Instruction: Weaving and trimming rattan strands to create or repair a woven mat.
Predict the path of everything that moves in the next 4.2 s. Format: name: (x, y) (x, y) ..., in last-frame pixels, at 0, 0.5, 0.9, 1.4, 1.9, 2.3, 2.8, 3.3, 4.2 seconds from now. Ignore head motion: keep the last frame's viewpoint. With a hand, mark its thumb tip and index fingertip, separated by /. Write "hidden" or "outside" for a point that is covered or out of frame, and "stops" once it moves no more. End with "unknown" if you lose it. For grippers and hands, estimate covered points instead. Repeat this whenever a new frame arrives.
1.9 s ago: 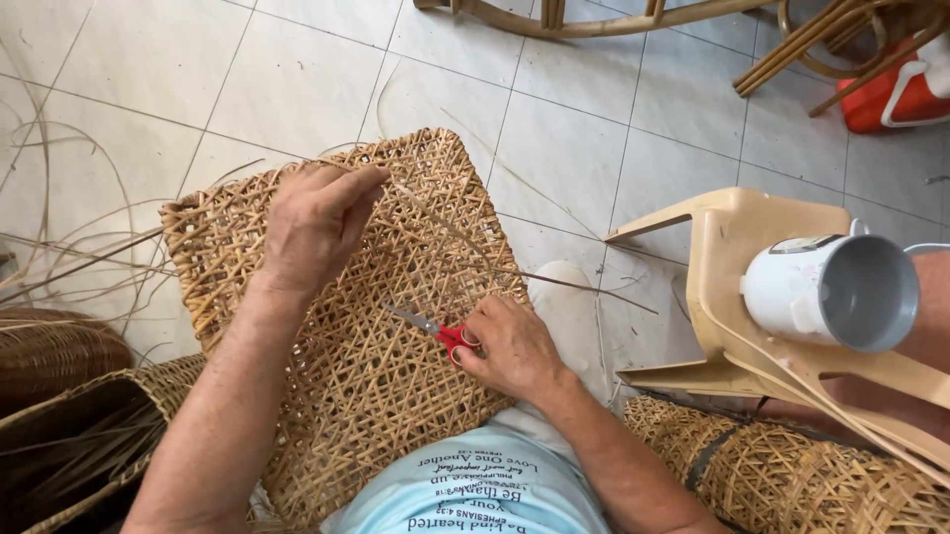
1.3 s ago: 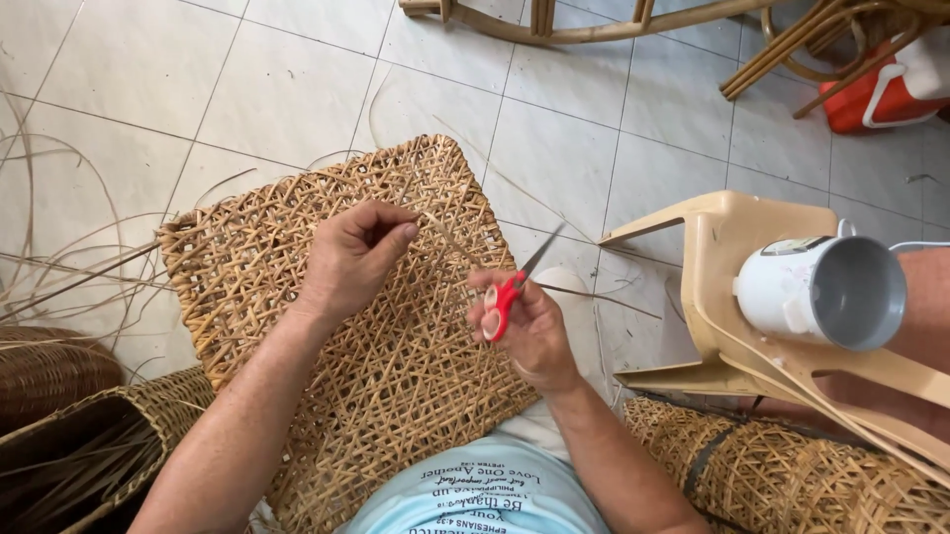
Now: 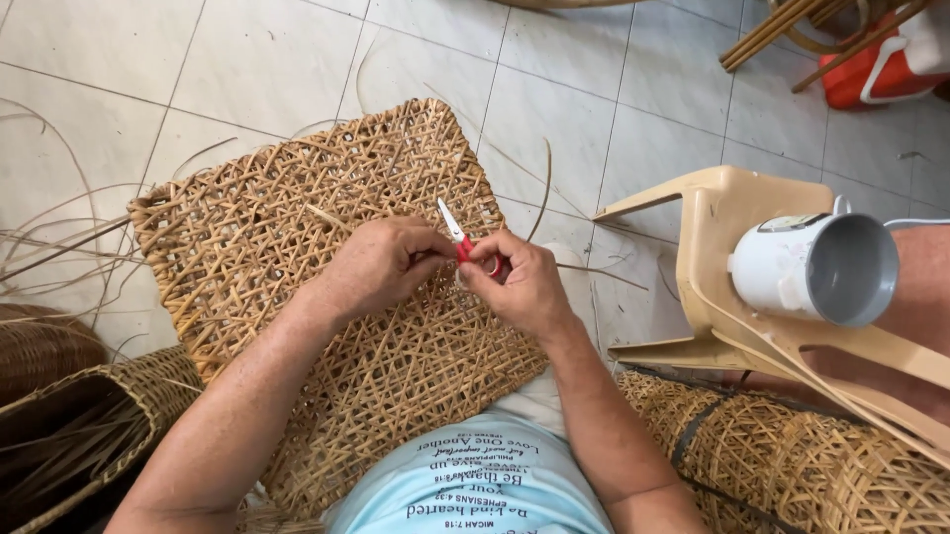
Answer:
red-handled scissors: (463, 246) (497, 247) (466, 253) (475, 301) (487, 290) (488, 280) (500, 430) (515, 423) (438, 278)
thin rattan strand: (454, 261) (467, 251) (452, 249) (470, 255) (479, 284) (476, 276) (461, 243) (447, 209) (435, 244)
left hand: (439, 260)/(446, 254) (437, 265)/(437, 262) (441, 245)/(439, 249) (437, 254)/(444, 253) (468, 291)/(475, 286) (462, 278)/(470, 275) (423, 237)/(439, 224) (410, 226)/(426, 219) (428, 236)/(426, 229)
right hand: (458, 273)/(470, 260) (517, 257)/(532, 236) (483, 273)/(494, 242) (496, 320)/(509, 288) (507, 307)/(509, 269) (486, 298)/(507, 275) (535, 442)/(513, 416) (535, 446)/(528, 440) (424, 308)/(435, 298)

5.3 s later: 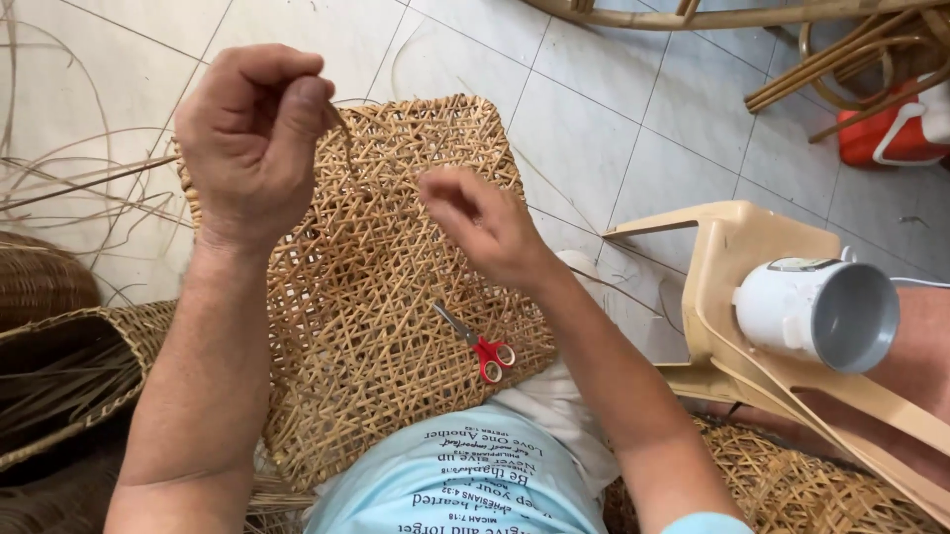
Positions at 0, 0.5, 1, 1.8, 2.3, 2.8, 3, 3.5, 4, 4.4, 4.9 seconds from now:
thin rattan strand: (341, 131) (351, 130) (363, 150) (343, 139) (370, 144) (370, 138) (354, 138) (367, 149) (373, 148) (363, 140) (359, 135)
left hand: (320, 80)/(313, 71) (316, 109)/(311, 110) (329, 116)/(328, 119) (323, 130)/(324, 127) (321, 128)/(315, 129) (321, 128)/(316, 131) (336, 136)/(329, 136) (358, 164)/(354, 151) (367, 156)/(358, 147) (353, 148)/(349, 145) (328, 126)/(329, 129)
right hand: (434, 208)/(417, 193) (381, 145)/(367, 146) (364, 163)/(356, 134) (355, 148)/(354, 133) (375, 131)/(350, 119) (361, 151)/(371, 162) (360, 141)/(360, 152) (371, 151)/(364, 155) (377, 144)/(371, 157) (362, 144)/(349, 144) (371, 171)/(360, 124)

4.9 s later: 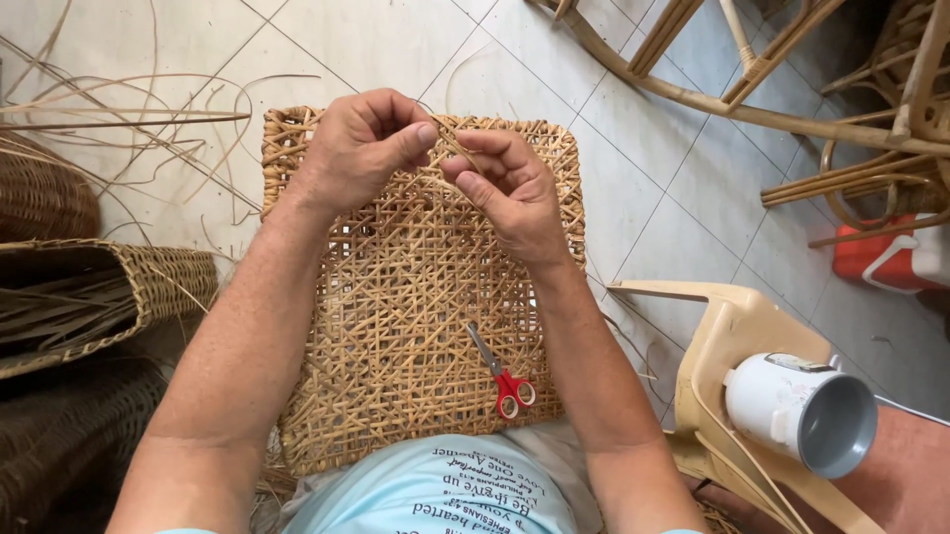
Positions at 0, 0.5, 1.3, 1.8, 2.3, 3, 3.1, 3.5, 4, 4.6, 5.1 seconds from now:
thin rattan strand: (457, 145) (441, 146) (453, 153) (476, 175) (472, 173) (457, 165) (461, 164) (466, 163) (467, 164) (446, 154) (420, 151)
left hand: (429, 129)/(427, 131) (421, 122)/(422, 127) (375, 144)/(347, 94) (375, 141)/(351, 100) stops
right hand: (460, 183)/(466, 137) (443, 170)/(442, 137) (437, 147)/(431, 141) (460, 164)/(457, 155) (453, 162)/(451, 151) (436, 160)/(437, 152) (440, 155)/(438, 146) (446, 154)/(444, 146) (447, 155)/(447, 145) (425, 147)/(422, 142) (411, 145)/(400, 147)

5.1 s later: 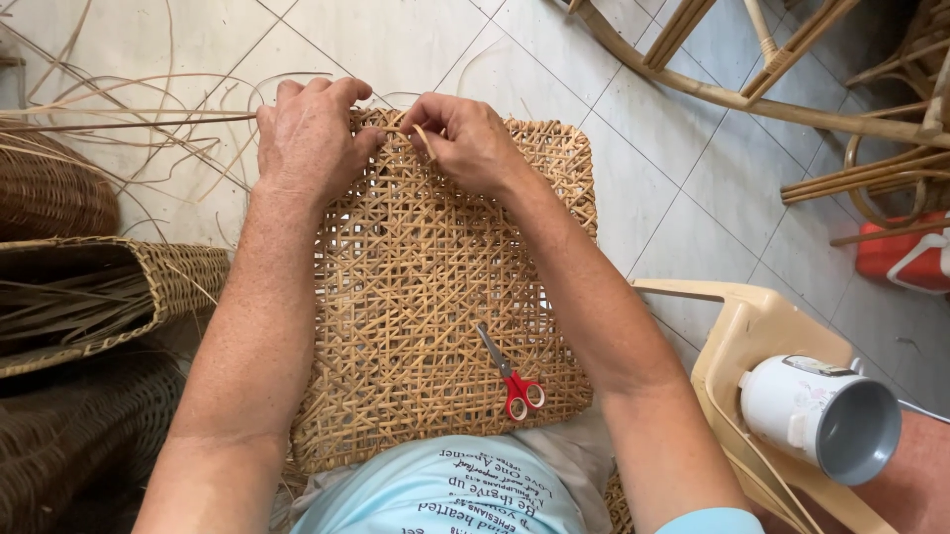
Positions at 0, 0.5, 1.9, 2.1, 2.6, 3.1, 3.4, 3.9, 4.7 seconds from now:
thin rattan strand: (426, 142) (458, 180) (435, 179) (439, 188) (435, 183) (425, 169) stops
left hand: (380, 138)/(361, 93) (381, 138)/(360, 94) (379, 136)/(360, 94) (376, 144)/(364, 96) (374, 165)/(378, 143) (367, 156)/(378, 162) (373, 163)/(376, 155) (375, 165)/(380, 158) (374, 170)/(385, 144)
right hand: (417, 137)/(406, 139) (439, 173)/(428, 168) (443, 168)/(454, 179) (443, 168)/(460, 183) (451, 173)/(463, 187) (448, 173)/(461, 185) (446, 172)/(459, 185) (437, 171)/(457, 183) (444, 165)/(461, 185)

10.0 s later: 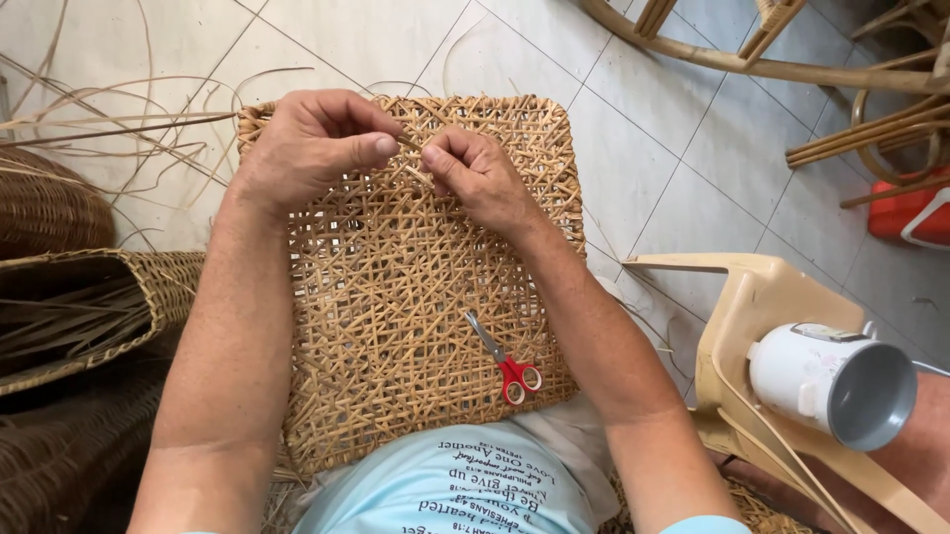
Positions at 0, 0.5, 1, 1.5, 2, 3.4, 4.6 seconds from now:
thin rattan strand: (411, 147) (406, 143) (405, 147) (400, 151) (406, 149) (403, 134) (422, 182)
left hand: (391, 145)/(394, 130) (383, 134)/(387, 127) (383, 143)/(386, 130) (380, 137)/(391, 95) (383, 139)/(395, 103) (331, 119)/(317, 75) (331, 140)/(335, 128)
right hand: (427, 153)/(431, 172) (428, 157)/(420, 157) (425, 163)/(417, 151) (413, 163)/(414, 150) (418, 158)/(399, 131) (392, 122)/(387, 136) (407, 161)/(392, 172)

